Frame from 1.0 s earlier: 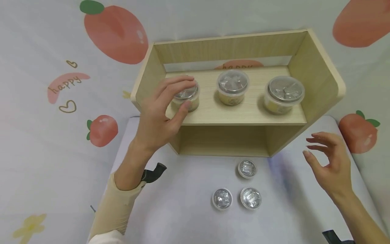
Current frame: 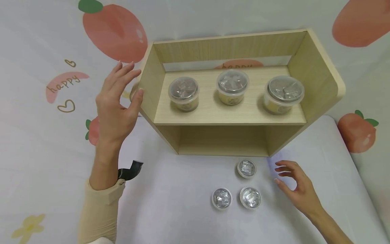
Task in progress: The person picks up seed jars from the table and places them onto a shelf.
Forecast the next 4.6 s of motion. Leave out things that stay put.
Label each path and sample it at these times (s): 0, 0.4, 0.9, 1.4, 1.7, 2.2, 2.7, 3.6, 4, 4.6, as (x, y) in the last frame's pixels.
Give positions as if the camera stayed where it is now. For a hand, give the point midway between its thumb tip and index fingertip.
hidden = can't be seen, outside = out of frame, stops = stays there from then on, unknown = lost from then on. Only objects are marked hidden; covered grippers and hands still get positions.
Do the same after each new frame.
small clear seed jar with foil lid: (250, 197) (250, 197) (250, 197) (250, 197) (251, 197) (251, 197) (250, 198) (247, 191) (239, 180) (226, 162)
left hand: (135, 78) (140, 81) (143, 81) (138, 81) (137, 82) (136, 85) stops
right hand: (277, 173) (265, 181) (258, 187) (251, 193) (247, 198) (245, 199) (245, 200) (240, 193) (232, 183) (219, 163)

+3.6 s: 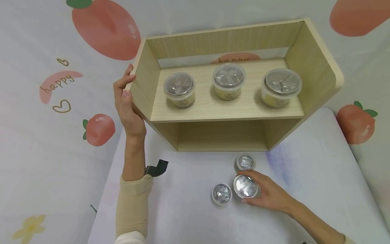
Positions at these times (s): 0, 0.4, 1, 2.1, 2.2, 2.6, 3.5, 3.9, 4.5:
small clear seed jar with foil lid: (246, 186) (238, 176) (224, 158) (196, 137) (194, 136) (188, 135) stops
right hand: (239, 189) (231, 179) (217, 159) (191, 137) (189, 137) (183, 136) stops

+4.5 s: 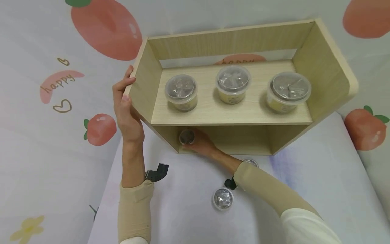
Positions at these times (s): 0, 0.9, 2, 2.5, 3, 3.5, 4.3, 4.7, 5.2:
small clear seed jar with foil lid: (252, 163) (252, 163) (252, 163) (252, 163) (252, 163) (252, 163) (250, 170) stops
right hand: (183, 138) (188, 132) (212, 137) (229, 137) (240, 145) (246, 155) (247, 168) stops

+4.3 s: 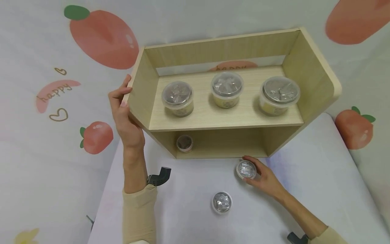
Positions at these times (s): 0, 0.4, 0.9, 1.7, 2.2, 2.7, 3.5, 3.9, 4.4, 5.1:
small clear seed jar with foil lid: (246, 170) (246, 170) (245, 170) (241, 161) (236, 155) (229, 145) (221, 138) (217, 138) stops
right hand: (244, 170) (243, 170) (241, 171) (237, 162) (232, 154) (226, 145) (219, 139) (215, 139) stops

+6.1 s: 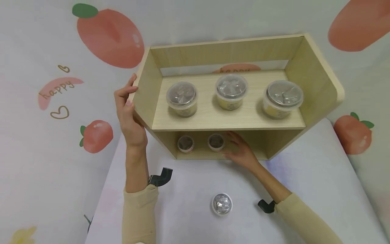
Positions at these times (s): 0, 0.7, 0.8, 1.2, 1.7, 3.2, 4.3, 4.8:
small clear seed jar with foil lid: (222, 204) (222, 204) (222, 204) (222, 204) (222, 204) (222, 205) (230, 190) (234, 179)
right hand: (225, 144) (236, 160) (236, 163) (235, 174) (228, 190) (218, 205) (225, 191) (228, 179)

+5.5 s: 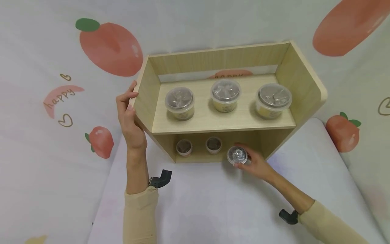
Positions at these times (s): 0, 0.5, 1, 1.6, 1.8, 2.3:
small clear seed jar with foil lid: (237, 156) (241, 145) (244, 140) stops
right hand: (233, 155) (238, 144) (242, 140) stops

